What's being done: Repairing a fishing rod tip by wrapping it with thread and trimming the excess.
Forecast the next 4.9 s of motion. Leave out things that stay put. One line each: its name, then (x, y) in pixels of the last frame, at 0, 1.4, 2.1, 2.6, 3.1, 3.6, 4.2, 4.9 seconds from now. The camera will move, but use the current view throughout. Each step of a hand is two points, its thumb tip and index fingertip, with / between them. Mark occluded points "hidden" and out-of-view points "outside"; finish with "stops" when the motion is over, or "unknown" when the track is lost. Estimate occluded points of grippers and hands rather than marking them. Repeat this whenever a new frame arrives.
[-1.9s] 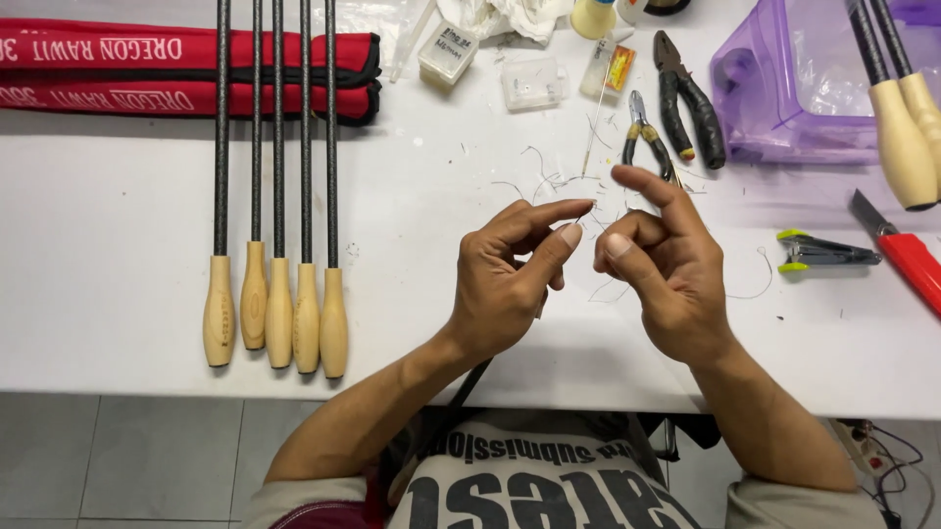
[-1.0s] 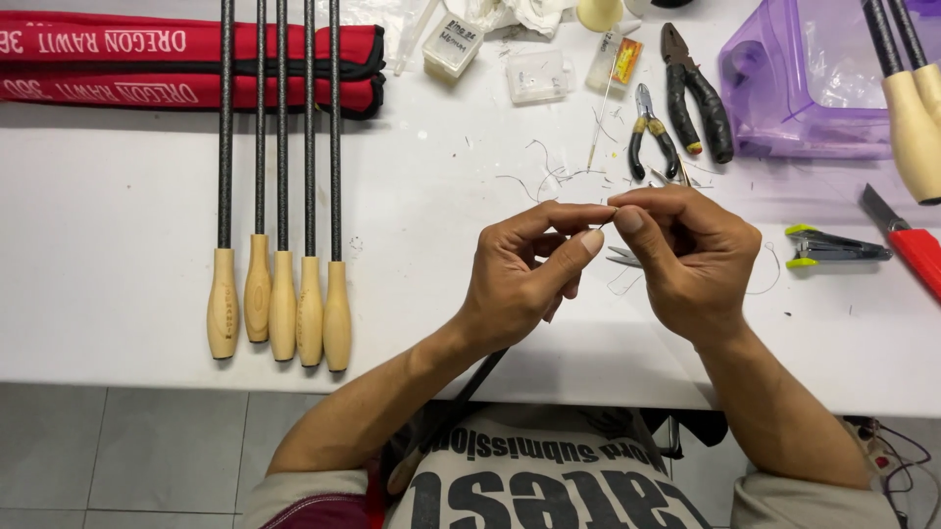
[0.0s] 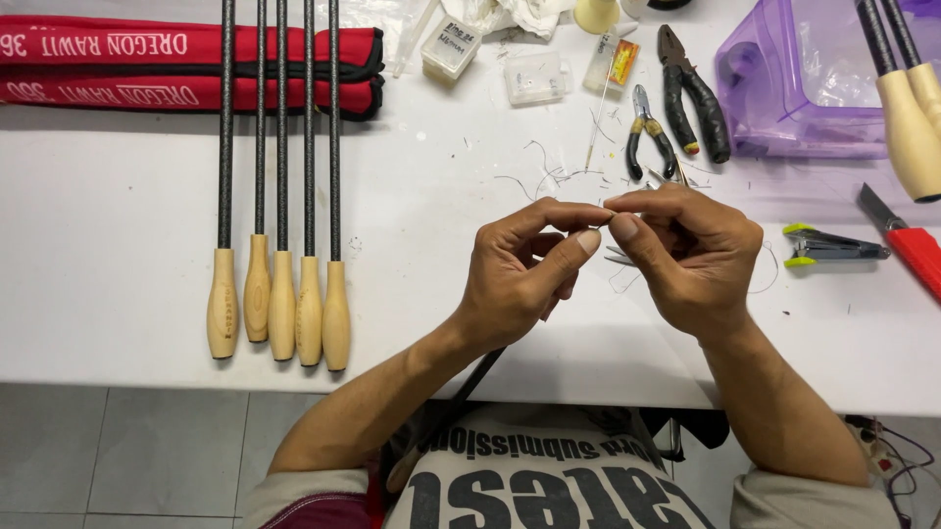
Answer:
left hand: (592, 237)/(609, 215) (573, 211)/(592, 223) (570, 236)/(578, 228) (589, 232)/(592, 226) (592, 238)/(583, 202) (591, 235)/(590, 205) (584, 234)/(591, 207) (584, 235)/(595, 217)
right hand: (616, 217)/(611, 202) (602, 231)/(596, 238) (662, 224)/(639, 216) (647, 224)/(655, 226) (617, 232)/(625, 236) (618, 227)/(626, 234) (605, 233)/(615, 235) (625, 229)/(610, 211)

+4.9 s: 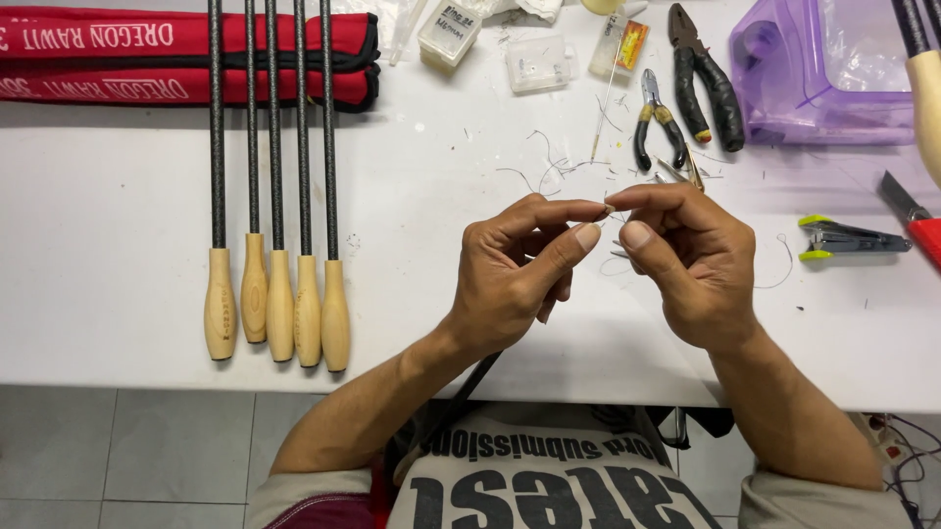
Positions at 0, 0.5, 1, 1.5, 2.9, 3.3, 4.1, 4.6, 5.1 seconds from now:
left hand: (590, 234)/(602, 214) (593, 238)/(612, 216) (600, 242)/(613, 225) (605, 239)/(603, 228) (593, 236)/(609, 214) (604, 245)/(617, 228) (596, 231)/(609, 233) (593, 230)/(607, 234) (593, 223)/(612, 220)
right hand: (634, 225)/(618, 206) (632, 235)/(613, 209) (643, 222)/(631, 216) (635, 231)/(632, 241) (633, 235)/(609, 203) (632, 227)/(627, 217) (639, 238)/(631, 239) (631, 238)/(626, 250) (623, 234)/(613, 246)

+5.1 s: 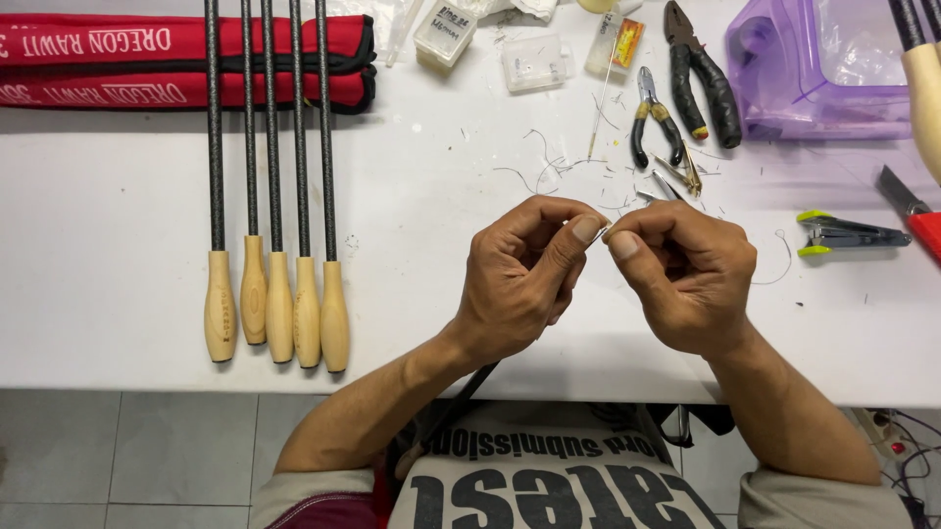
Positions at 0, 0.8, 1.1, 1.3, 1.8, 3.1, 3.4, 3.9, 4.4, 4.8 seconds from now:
thin dark wrapping thread: hidden (607, 222) (613, 214) (612, 213) (611, 215) (607, 218) (604, 219) (600, 221) (586, 244) (588, 247)
left hand: (586, 221)/(605, 218) (583, 238)/(586, 235) (573, 232)/(585, 231) (570, 229)/(595, 232) (576, 232)/(594, 228) (573, 229)/(582, 228) (585, 234)/(578, 217) (578, 221)/(573, 226) (566, 215)/(560, 222) (569, 215)/(563, 223)
right hand: (618, 232)/(608, 243) (625, 227)/(620, 227) (645, 222)/(643, 229) (645, 221)/(645, 230) (646, 222)/(646, 231) (640, 226)/(639, 234) (634, 228)/(632, 237) (629, 219)/(624, 227) (669, 204)/(674, 188) (681, 185)/(688, 168)

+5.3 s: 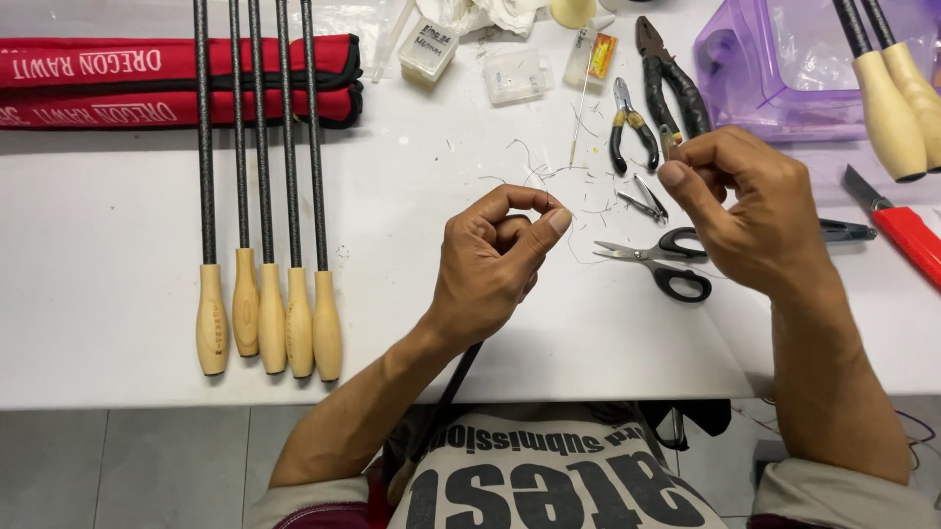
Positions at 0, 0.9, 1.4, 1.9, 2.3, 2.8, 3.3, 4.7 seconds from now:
thin dark wrapping thread: (572, 247) hidden hidden hidden hidden hidden (566, 260) (577, 211)
gold nail clipper: (675, 150) (615, 197) (605, 202) (601, 212) (601, 216) (608, 214) (673, 180) (664, 183)
left hand: (563, 220)/(558, 225) (574, 227)/(573, 230) (573, 225)/(570, 228) (570, 224)/(570, 228) (570, 224)/(570, 226) (570, 225)/(569, 228) (564, 221)/(561, 230) (543, 225)/(542, 215)
right hand: (665, 172)/(670, 180) (611, 230)/(650, 192) (604, 239)/(651, 199) (602, 247)/(646, 205) (599, 250)/(639, 207) (602, 244)/(645, 207) (662, 203)/(658, 150) (608, 221)/(606, 226)

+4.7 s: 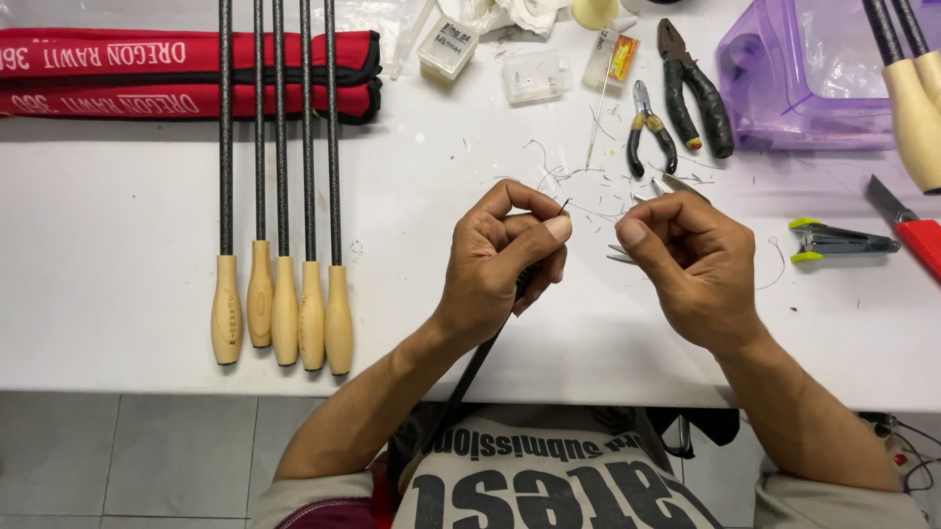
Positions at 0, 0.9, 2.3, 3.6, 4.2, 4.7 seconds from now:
left hand: (559, 226)/(559, 216) (549, 212)/(571, 221) (566, 221)/(585, 220) (550, 210)/(569, 209) (544, 214)/(564, 208) (548, 213)/(553, 207)
right hand: (626, 223)/(623, 228) (648, 216)/(652, 229) (651, 215)/(645, 224) (641, 240)/(630, 238) (643, 230)/(646, 228) (645, 224)/(650, 226)

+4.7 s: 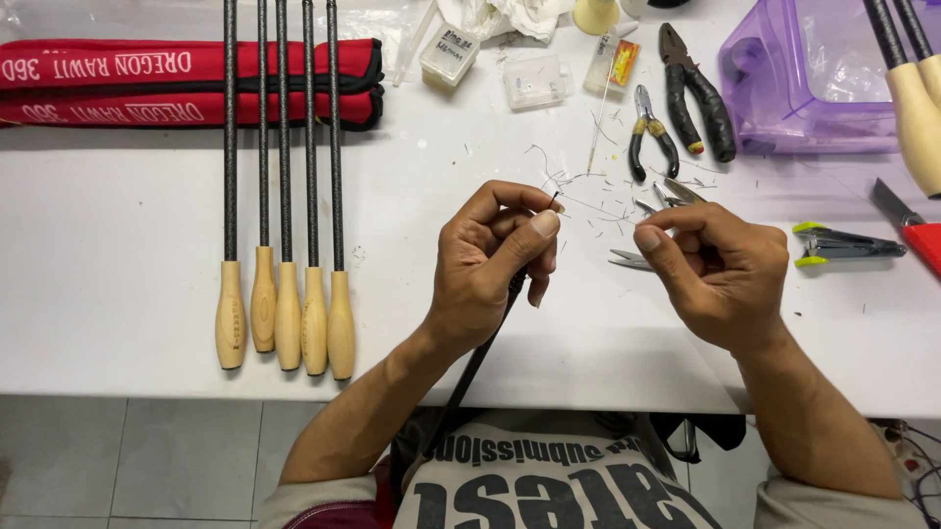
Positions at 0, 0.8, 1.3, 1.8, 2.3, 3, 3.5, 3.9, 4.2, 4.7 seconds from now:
right hand: (645, 230)/(650, 232) (653, 223)/(661, 228) (674, 226)/(678, 228) (655, 226)/(664, 226) (663, 223)/(671, 224) (658, 226)/(666, 227) (656, 225)/(666, 228) (655, 228)/(662, 229) (654, 231)/(661, 231) (648, 233)/(653, 234)

